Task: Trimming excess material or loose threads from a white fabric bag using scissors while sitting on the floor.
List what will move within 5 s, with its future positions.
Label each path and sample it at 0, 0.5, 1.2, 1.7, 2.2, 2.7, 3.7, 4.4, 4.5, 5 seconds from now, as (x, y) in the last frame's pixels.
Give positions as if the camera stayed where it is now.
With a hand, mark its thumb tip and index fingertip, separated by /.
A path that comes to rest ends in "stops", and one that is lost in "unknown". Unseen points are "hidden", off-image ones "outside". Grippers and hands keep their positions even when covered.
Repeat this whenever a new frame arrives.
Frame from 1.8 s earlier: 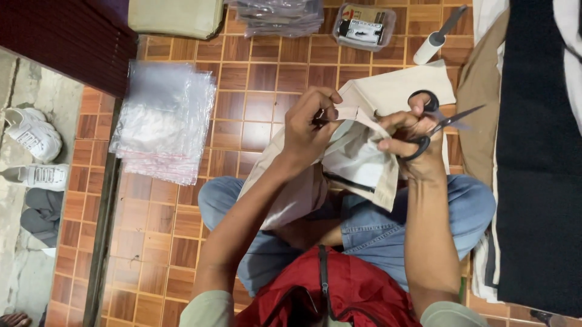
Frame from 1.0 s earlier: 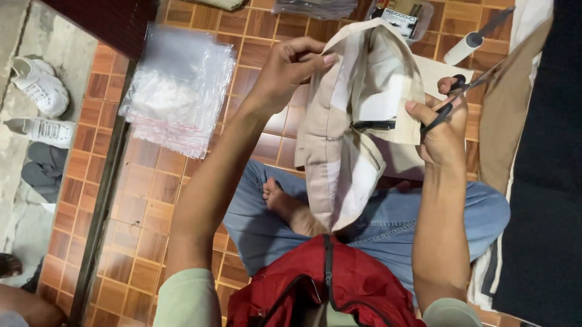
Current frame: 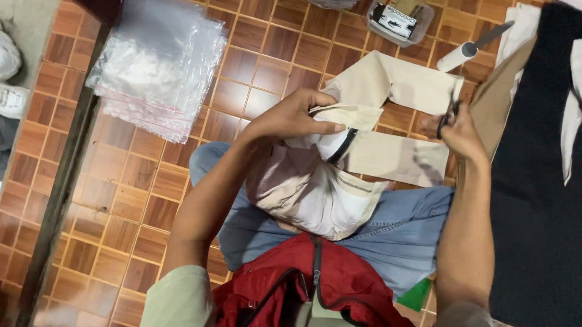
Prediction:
cream fabric garment with white lining and zipper: (327, 168) (346, 159) (337, 157) (340, 160) (344, 162) (345, 163) (357, 135) (354, 134) stops
black-handled scissors: (450, 113) (405, 145) (405, 145) (405, 145) hidden hidden hidden hidden hidden hidden
left hand: (336, 131)/(341, 123) (347, 102)/(358, 104) (343, 144)/(355, 120) (349, 131)/(357, 129) (357, 142)/(361, 132) (356, 142)/(355, 144) (382, 63)/(384, 63) (368, 49)/(377, 52) (364, 58)/(369, 51) (362, 84)/(357, 69)
right hand: (421, 120)/(444, 111) (421, 125)/(428, 112) (384, 146)/(383, 153) (379, 144)/(375, 139) (383, 142)/(387, 137) (383, 148)/(389, 157) (396, 74)/(404, 70) (381, 98)/(384, 87) (385, 98)/(388, 88) (379, 103)/(384, 97)

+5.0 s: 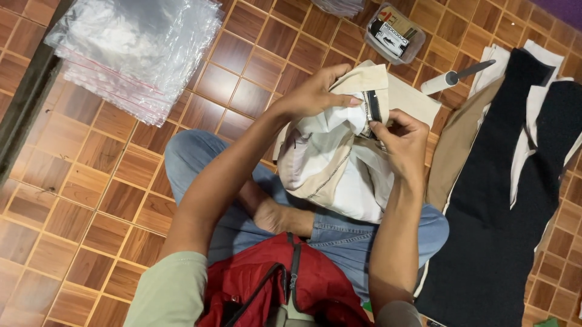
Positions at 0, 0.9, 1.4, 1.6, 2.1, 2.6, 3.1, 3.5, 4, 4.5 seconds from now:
cream fabric garment with white lining and zipper: (341, 153) (342, 156) (346, 153) (345, 153) (345, 151) (343, 150) (345, 153) (351, 152) (358, 159) (361, 160)
left hand: (362, 106)/(358, 91) (346, 90)/(331, 108) (357, 92)/(350, 104) (351, 121)/(351, 100) (341, 126)/(349, 98) (325, 100)/(318, 109) (344, 126)/(331, 107) (340, 104)/(328, 109) (374, 129)/(374, 118) (384, 128)/(380, 130)
right hand: (370, 125)/(376, 120) (382, 131)/(388, 126) (394, 126)/(397, 119) (396, 127)/(399, 120) (406, 120)/(410, 116) (405, 126)/(409, 125) (411, 126)/(410, 127) (414, 129)/(403, 136) (390, 133)/(391, 137) (375, 139)/(385, 130)

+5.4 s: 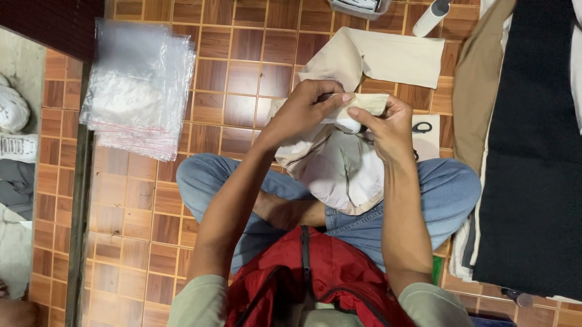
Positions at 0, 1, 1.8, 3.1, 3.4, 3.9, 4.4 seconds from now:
left hand: (347, 98)/(348, 107) (347, 110)/(346, 104) (343, 115)/(343, 108) (302, 127)/(299, 140) (293, 125)/(297, 136) (304, 120)/(302, 99) (298, 101)/(296, 91)
right hand: (346, 110)/(359, 98) (371, 108)/(368, 105) (364, 111)/(364, 107) (373, 133)/(376, 149) (366, 142)/(370, 162) (384, 113)/(399, 114) (406, 90)/(412, 86)

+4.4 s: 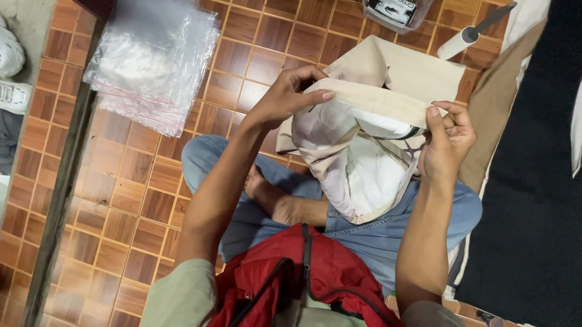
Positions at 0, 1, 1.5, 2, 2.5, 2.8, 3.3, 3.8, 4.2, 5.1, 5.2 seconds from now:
cream fabric garment with white lining and zipper: (359, 141) (344, 145) (346, 124) (346, 130) (348, 135) (351, 132) (352, 134) (353, 130) (358, 133) (363, 135) (362, 137)
left hand: (333, 98)/(332, 88) (321, 113)/(319, 93) (327, 86)/(316, 68) (352, 90)/(349, 74) (356, 108)/(357, 87) (337, 94)/(338, 85) (336, 97)/(333, 89) (337, 111)/(340, 89) (339, 122)/(353, 85) (344, 118)/(339, 89) (344, 121)/(343, 86)
right hand: (435, 109)/(440, 106) (414, 126)/(439, 120) (438, 99)/(445, 87) (409, 106)/(411, 91) (403, 99)/(405, 90) (421, 85)/(416, 89) (414, 93)/(414, 93) (424, 91)/(424, 90) (447, 89)/(446, 86) (440, 94)/(443, 90) (442, 98)/(444, 95)

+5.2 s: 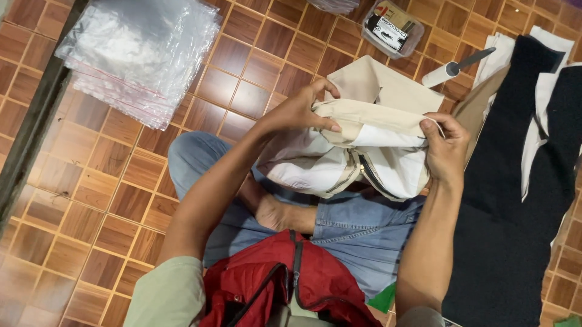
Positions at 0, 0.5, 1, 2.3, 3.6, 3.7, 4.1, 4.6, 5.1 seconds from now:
cream fabric garment with white lining and zipper: (350, 145) (352, 155) (351, 153) (350, 148) (349, 155) (349, 155) (351, 154) (351, 159) (350, 154)
left hand: (336, 128)/(338, 95) (339, 123)/(321, 135) (350, 141)/(352, 125) (359, 135)/(364, 99) (358, 154)/(352, 125) (358, 153)/(351, 124) (363, 130)/(362, 89) (378, 132)/(377, 134) (375, 119)/(365, 127)
right hand: (421, 119)/(423, 116) (425, 135)/(427, 131) (408, 127)/(410, 123) (381, 141)/(390, 126) (374, 151)/(383, 127) (375, 155)/(385, 124) (396, 127)/(405, 104) (393, 129)/(401, 105) (391, 125)/(391, 105)

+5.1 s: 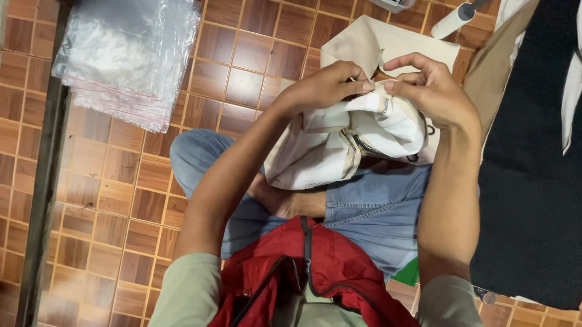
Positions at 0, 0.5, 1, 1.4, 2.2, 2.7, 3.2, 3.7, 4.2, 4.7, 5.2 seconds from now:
cream fabric garment with white lining and zipper: (347, 129) (346, 128) (345, 133) (347, 136) (351, 122) (352, 118) (346, 116) stops
black-handled scissors: (428, 133) (428, 133) (428, 133) (428, 133) (428, 133) (412, 141) (410, 145) (449, 109) (428, 86) (431, 78) (423, 76)
left hand: (369, 86)/(361, 96) (358, 103)/(364, 95) (364, 108)/(379, 100) (374, 106)/(374, 87) (351, 63)/(356, 68) (356, 70)/(354, 66) (346, 73)/(344, 68) (348, 74)/(347, 73) (343, 70)/(343, 69) (349, 67)/(349, 64) (352, 69)/(349, 65)
right hand: (388, 90)/(387, 67) (396, 85)/(393, 73) (405, 96)/(411, 85) (400, 92)/(405, 77) (416, 162)/(428, 137) (409, 166)/(419, 143) (421, 159)/(426, 143) (442, 120)/(465, 117) (394, 117)/(418, 97) (386, 106)/(409, 92) (381, 104)/(401, 89)

